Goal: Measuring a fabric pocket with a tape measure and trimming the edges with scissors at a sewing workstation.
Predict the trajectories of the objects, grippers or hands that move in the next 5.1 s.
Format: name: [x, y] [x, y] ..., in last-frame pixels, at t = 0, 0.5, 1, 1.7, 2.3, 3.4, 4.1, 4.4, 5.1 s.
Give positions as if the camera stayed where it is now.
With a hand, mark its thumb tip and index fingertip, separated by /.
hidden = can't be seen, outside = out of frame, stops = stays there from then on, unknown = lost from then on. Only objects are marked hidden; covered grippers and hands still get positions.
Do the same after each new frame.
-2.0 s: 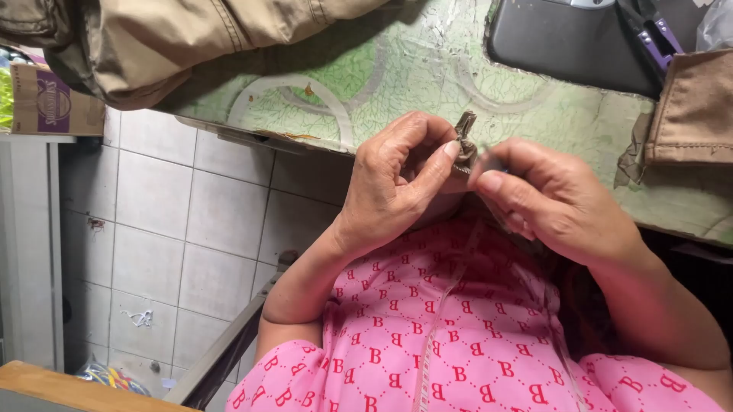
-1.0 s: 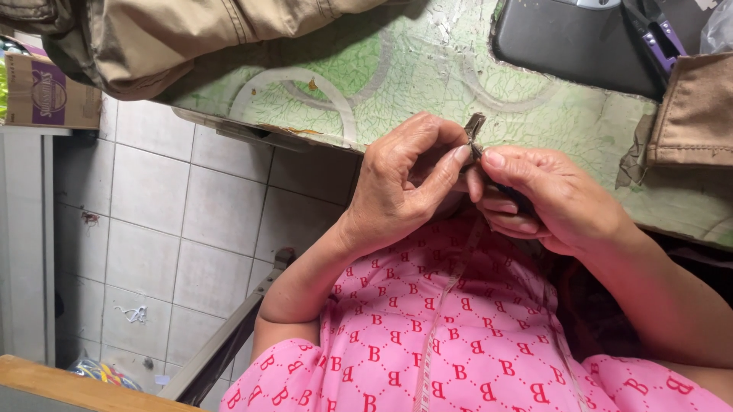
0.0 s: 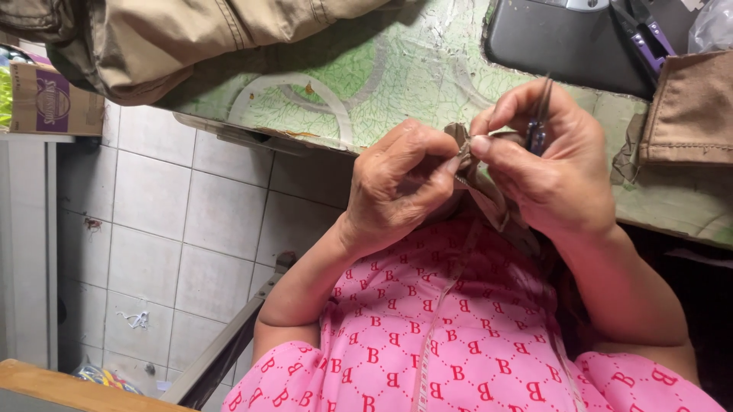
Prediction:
khaki fabric pocket flap: [475, 177] [432, 145] [439, 223] [420, 244] [417, 254] [447, 259] [434, 244] [443, 265] [419, 259]
blue thread snips: [538, 124] [482, 181] [526, 179] [485, 194] [502, 230] [546, 224] [500, 230] [483, 235] [496, 234]
left hand: [455, 154]/[455, 160] [418, 147]/[416, 155] [438, 217]/[420, 183] [419, 223]/[413, 203] [416, 255]/[406, 225] [440, 254]/[437, 235] [430, 244]/[434, 231] [424, 241]/[428, 241] [398, 239]/[404, 237]
right hand: [473, 145]/[502, 124] [453, 180]/[466, 169] [474, 201]/[478, 195] [447, 208]/[452, 206] [452, 242]/[460, 231] [507, 229]/[508, 228] [463, 231]/[472, 234] [452, 242]/[453, 238] [450, 230]/[450, 227]

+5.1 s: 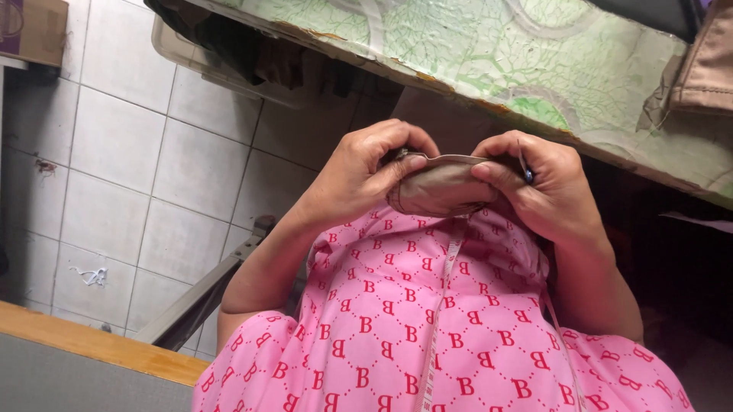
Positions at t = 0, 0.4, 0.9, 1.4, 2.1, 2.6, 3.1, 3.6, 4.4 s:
khaki fabric pocket flap: [442, 187] [413, 164] [410, 164] [413, 165] [403, 164] [418, 167] [425, 218] [389, 183] [421, 182]
blue thread snips: [525, 166] hidden hidden hidden [511, 156] [492, 168] [470, 225] [496, 199] [538, 157]
left hand: [427, 157]/[433, 156] [418, 141]/[426, 143] [414, 140]/[423, 145] [417, 143]/[426, 150] [409, 135]/[420, 140] [429, 144]/[430, 147] [443, 180]/[444, 182] [365, 149]/[369, 153] [389, 143]/[402, 151]
right hand: [475, 162]/[475, 158] [500, 156]/[499, 145] [430, 156]/[436, 148] [451, 154]/[447, 155] [464, 141]/[481, 148] [450, 155]/[456, 151] [462, 207]/[452, 191] [545, 181]/[545, 174] [480, 171]/[486, 155]

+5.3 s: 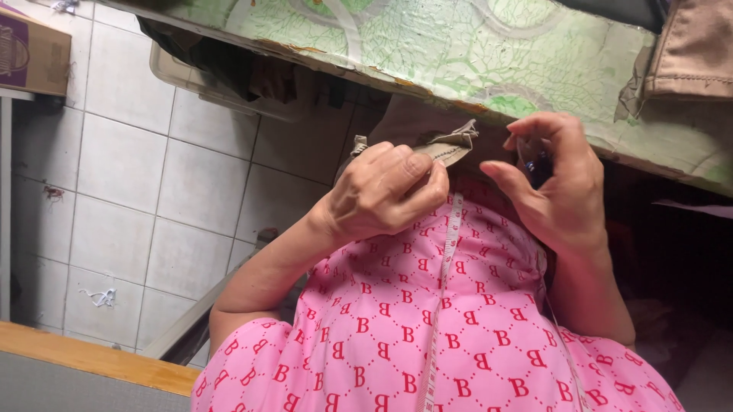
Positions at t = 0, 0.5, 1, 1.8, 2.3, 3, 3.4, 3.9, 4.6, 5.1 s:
khaki fabric pocket flap: [435, 152] [431, 151] [429, 152] [420, 157] [451, 194] [448, 183] [444, 184] [430, 195] [416, 194] [421, 196]
blue thread snips: [534, 164] [468, 177] [467, 177] [491, 188] [503, 190] [523, 195] [503, 190] [540, 161] [491, 167] [492, 150]
left hand: [437, 166]/[439, 174] [440, 181]/[435, 181] [439, 187]/[435, 182] [447, 207]/[441, 190] [441, 183]/[442, 194] [427, 163]/[427, 183] [415, 164]/[430, 175] [445, 190]/[440, 188] [431, 159]/[436, 153] [434, 169]/[436, 156]
right hand: [484, 161]/[520, 130] [455, 179]/[467, 178] [451, 180]/[465, 176] [453, 174]/[449, 171] [465, 179]/[465, 185] [486, 175]/[474, 162] [465, 190]/[468, 185] [489, 168]/[495, 172] [436, 173]/[448, 124] [443, 178]/[450, 163]

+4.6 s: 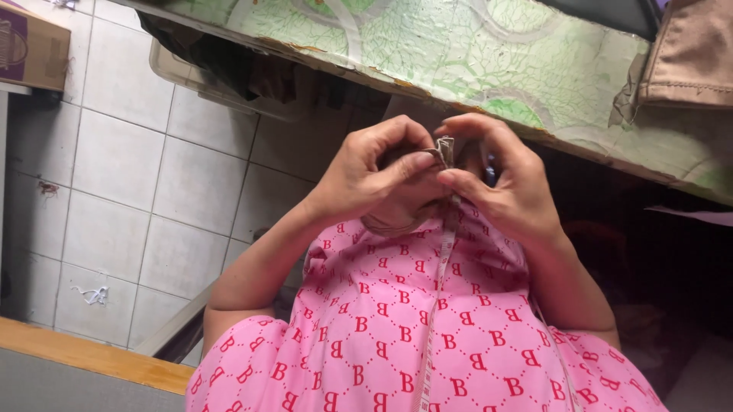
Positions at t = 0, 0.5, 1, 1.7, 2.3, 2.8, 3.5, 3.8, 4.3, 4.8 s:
khaki fabric pocket flap: [415, 192] [419, 195] [439, 191] [458, 180] [459, 186] [441, 179] [438, 172] [440, 178] [443, 187] [439, 181]
blue thread snips: [489, 167] [490, 151] [517, 166] [508, 181] [499, 190] [517, 164] [516, 157] [517, 159] [528, 153] [533, 144]
left hand: [430, 158]/[435, 152] [433, 168]/[436, 156] [444, 183]/[446, 176] [447, 179]/[448, 176] [452, 179]/[455, 177] [445, 150]/[452, 146] [462, 176]/[459, 148] [457, 173]/[451, 165] [454, 177]/[445, 160] [446, 155]/[443, 148]
right hand: [435, 172]/[448, 125] [441, 178]/[448, 164] [452, 175]/[473, 162] [450, 178]/[464, 177] [457, 176]/[463, 184] [459, 174]/[467, 168] [459, 175]/[472, 161] [462, 177]/[477, 166] [479, 163]/[484, 154] [490, 146]/[486, 145]

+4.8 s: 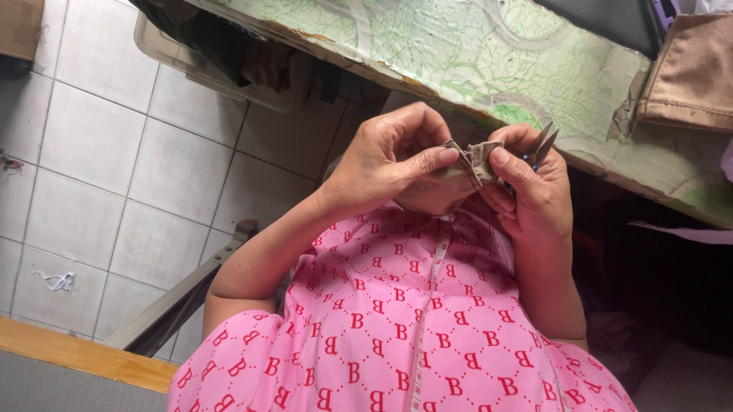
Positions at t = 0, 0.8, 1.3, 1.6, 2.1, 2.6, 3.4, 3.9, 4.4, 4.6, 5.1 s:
khaki fabric pocket flap: [447, 181] [471, 149] [497, 128] [469, 123] [482, 87] [483, 78] [462, 14] stops
blue thread snips: [538, 150] [547, 153] [617, 137] [612, 122] [562, 102] [566, 91] [573, 68] [595, 83] stops
snack in yellow leaf wrapper: hidden hidden hidden hidden hidden hidden hidden hidden [666, 356] [666, 356] [649, 337]
left hand: [455, 155]/[453, 148] [509, 155]/[500, 133] [475, 91]/[461, 90] [473, 38]/[453, 41] outside [493, 125]/[512, 80] [470, 46]/outside [496, 74]/outside [545, 61]/outside [515, 58]/outside [527, 69]/outside
right hand: [496, 149]/[492, 147] [490, 158]/[500, 141] [566, 123]/[581, 115] [573, 109]/[577, 111] [563, 99]/[560, 71] [554, 78]/[556, 62] [571, 63]/[593, 34] [562, 163]/[567, 147] [568, 261]/[587, 250] [583, 302]/[591, 303] [625, 330]/[652, 357]

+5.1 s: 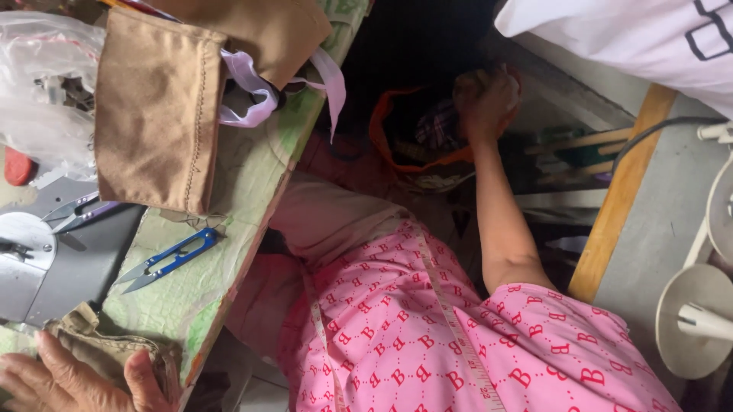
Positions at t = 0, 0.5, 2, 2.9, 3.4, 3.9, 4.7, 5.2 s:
snack in yellow leaf wrapper: [470, 85] [470, 96] [270, 350] [253, 336] [238, 363] outside outside outside
left hand: [139, 357]/[37, 338] [129, 353]/[29, 351] [270, 309]/[265, 290] [258, 304]/[246, 292] [262, 296]/[251, 286] [272, 346]/[253, 333] outside outside
right hand: [472, 85]/[500, 62] [483, 96]/[486, 75] [311, 253]/[302, 252] [322, 261]/[323, 236] [294, 344]/[293, 347] [332, 337]/[335, 332] [437, 344]/[470, 396] [454, 407]/[467, 402]

